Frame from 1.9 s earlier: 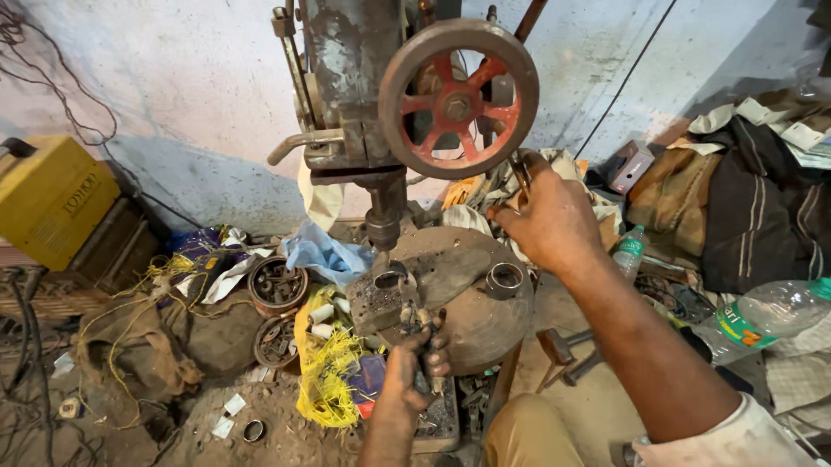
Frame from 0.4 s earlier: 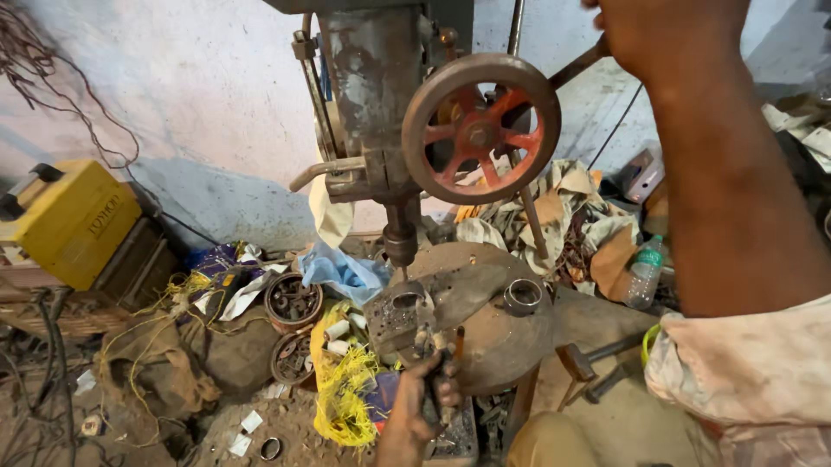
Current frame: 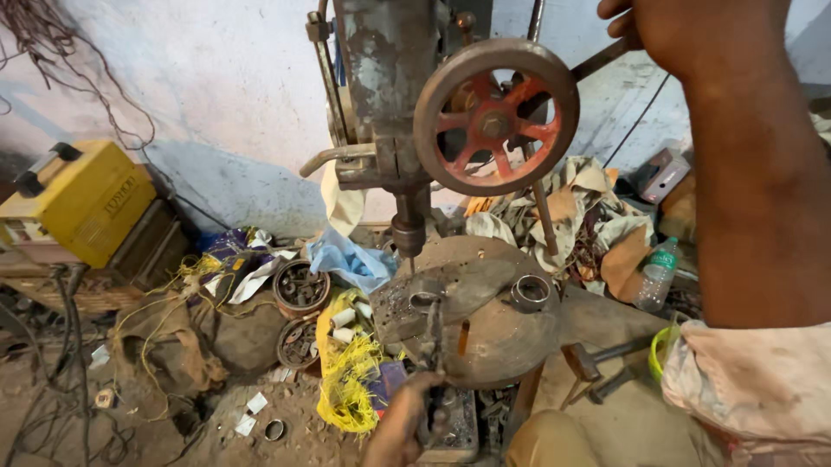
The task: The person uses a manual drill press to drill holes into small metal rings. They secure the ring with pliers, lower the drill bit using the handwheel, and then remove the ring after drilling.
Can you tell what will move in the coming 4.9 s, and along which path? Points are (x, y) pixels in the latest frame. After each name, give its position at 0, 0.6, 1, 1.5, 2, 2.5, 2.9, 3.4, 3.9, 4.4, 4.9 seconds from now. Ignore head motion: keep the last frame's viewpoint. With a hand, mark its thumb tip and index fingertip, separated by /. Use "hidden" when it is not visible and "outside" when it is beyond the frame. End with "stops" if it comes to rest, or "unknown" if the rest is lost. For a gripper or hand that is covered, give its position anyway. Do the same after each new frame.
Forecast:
metal pliers: (432, 350) (391, 339) (396, 334) stops
small metal ring: (423, 302) (423, 302) (414, 288) (410, 285) stops
drill press feed lever: (594, 62) (592, 70) (596, 71) (594, 70) (593, 73) (591, 81) (591, 85) (590, 92) (590, 92) (584, 93) (582, 96)
left hand: (437, 373)/(440, 380) (410, 383)/(386, 357) (422, 363)/(404, 343) (418, 357)/(412, 342) (420, 356)/(409, 339) (422, 348)/(411, 347) stops

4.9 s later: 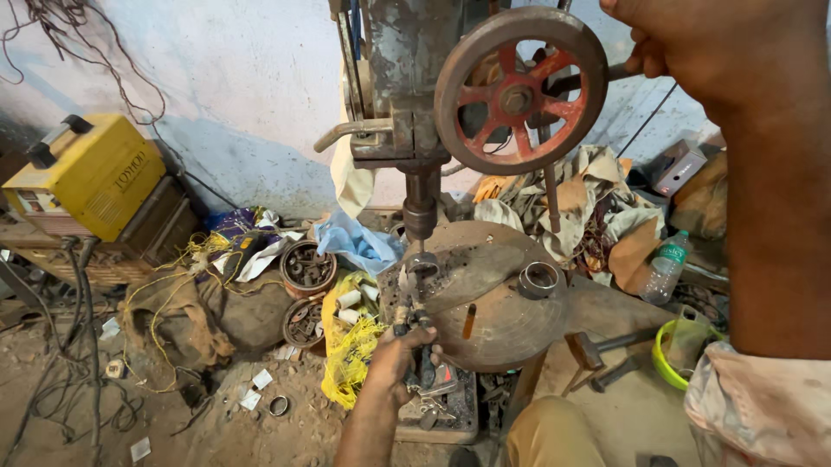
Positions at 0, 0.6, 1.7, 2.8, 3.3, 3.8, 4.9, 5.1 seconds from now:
drill press feed lever: (622, 71) (619, 81) (587, 169) (592, 153) (590, 169) stops
right hand: outside/(621, 14) (617, 21)/(626, 33) (647, 200)/(625, 196) (557, 195)/(581, 175) (561, 201)/(592, 160) (561, 199)/(590, 165) (554, 210)/(582, 161) (553, 211)/(581, 164)

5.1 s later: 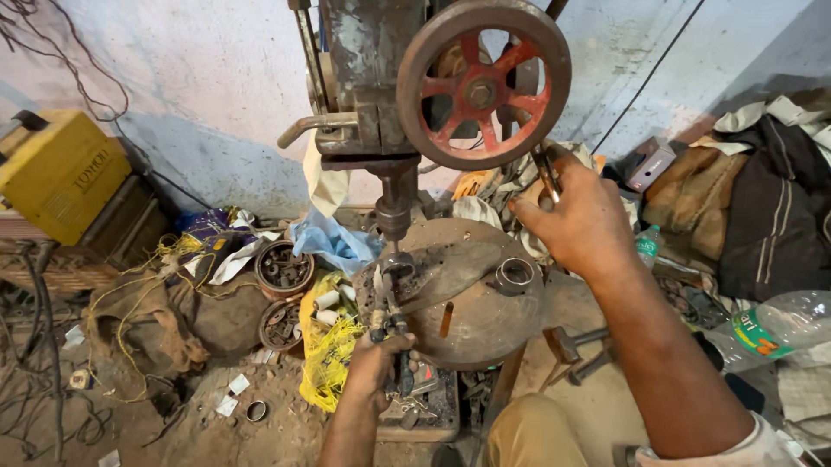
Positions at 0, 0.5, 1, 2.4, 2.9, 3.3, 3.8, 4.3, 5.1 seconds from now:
right hand: (514, 207)/(542, 160) (513, 209)/(542, 170) (510, 210)/(540, 156) (502, 201)/(530, 148) (502, 202)/(529, 148) (502, 201)/(530, 147) (503, 203)/(530, 153) stops

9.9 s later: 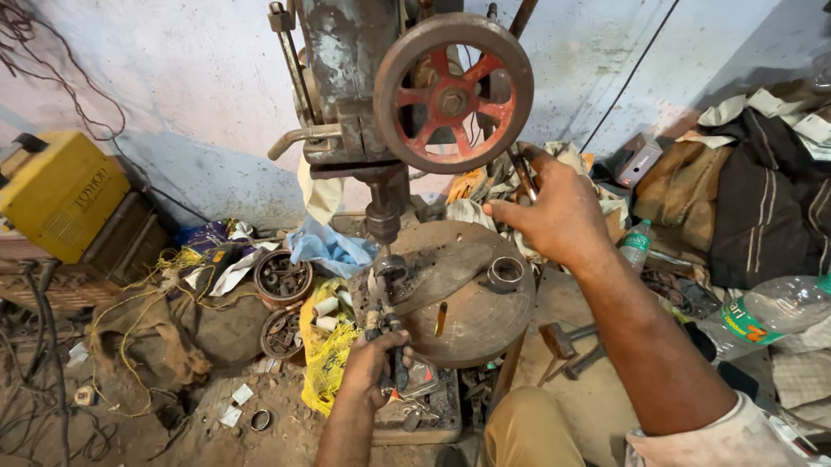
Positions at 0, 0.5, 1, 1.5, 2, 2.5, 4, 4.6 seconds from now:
drill press feed lever: (522, 169) (521, 169) (523, 170) (522, 170) (522, 170) (511, 187) (558, 67) (517, 177)
right hand: (489, 210)/(516, 153) (488, 210)/(514, 154) (488, 210)/(516, 155) (486, 210)/(517, 152) (485, 210)/(514, 153) (475, 224)/(509, 164) outside (495, 198)/(525, 156)

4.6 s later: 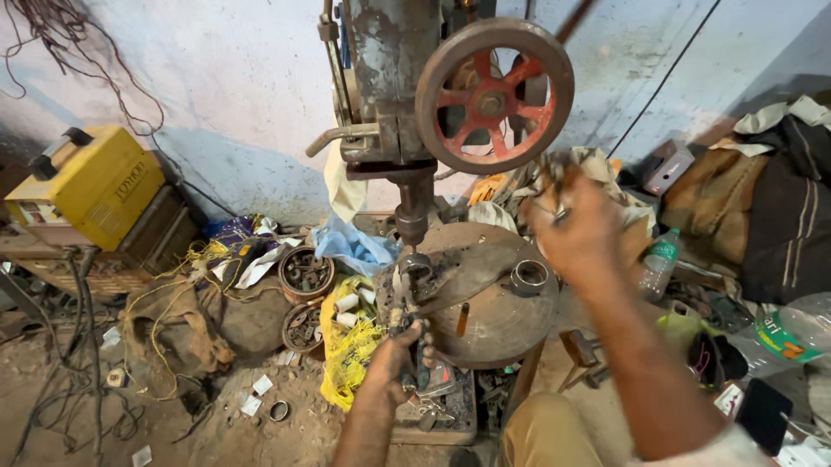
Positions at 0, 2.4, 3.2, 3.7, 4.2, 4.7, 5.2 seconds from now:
metal pliers: (403, 315) (326, 417) (300, 439) (285, 450) (328, 452) (307, 412) (374, 451)
small metal ring: (417, 267) (325, 354) (296, 373) (288, 387) (319, 401) (277, 366) (297, 384)
drill press feed lever: (551, 182) (522, 74) (545, 192) stops
left hand: (418, 327)/(423, 332) (332, 418)/(341, 425) (308, 431)/(320, 439) (298, 447)/(309, 458) (331, 439)/(339, 444) (307, 417)/(313, 416) outside/(384, 460)
right hand: (530, 202)/(562, 160) (429, 87)/(438, 49) (394, 226)/(398, 195) (431, 321)/(435, 292) (470, 409)/(471, 387) (461, 431)/(456, 404) (453, 438)/(448, 417)

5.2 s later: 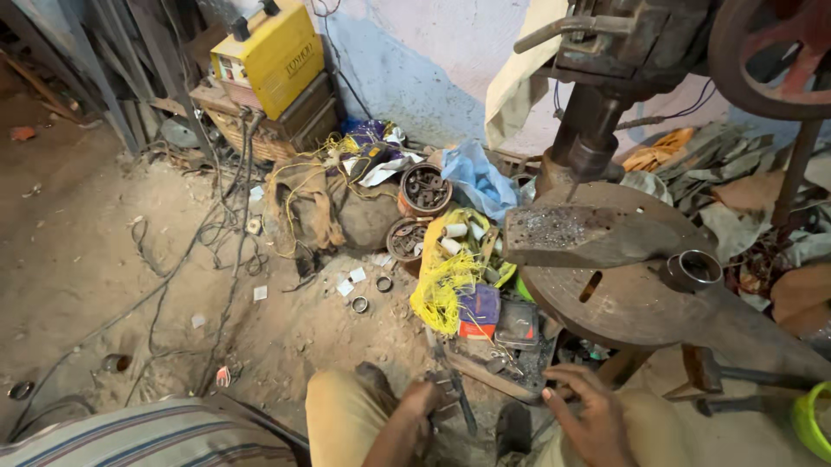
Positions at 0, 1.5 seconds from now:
metal pliers: (443, 370) (493, 370)
left hand: (444, 390)/(449, 382) (474, 432)/(490, 397)
right hand: (545, 393)/(547, 373) (625, 355)/(623, 350)

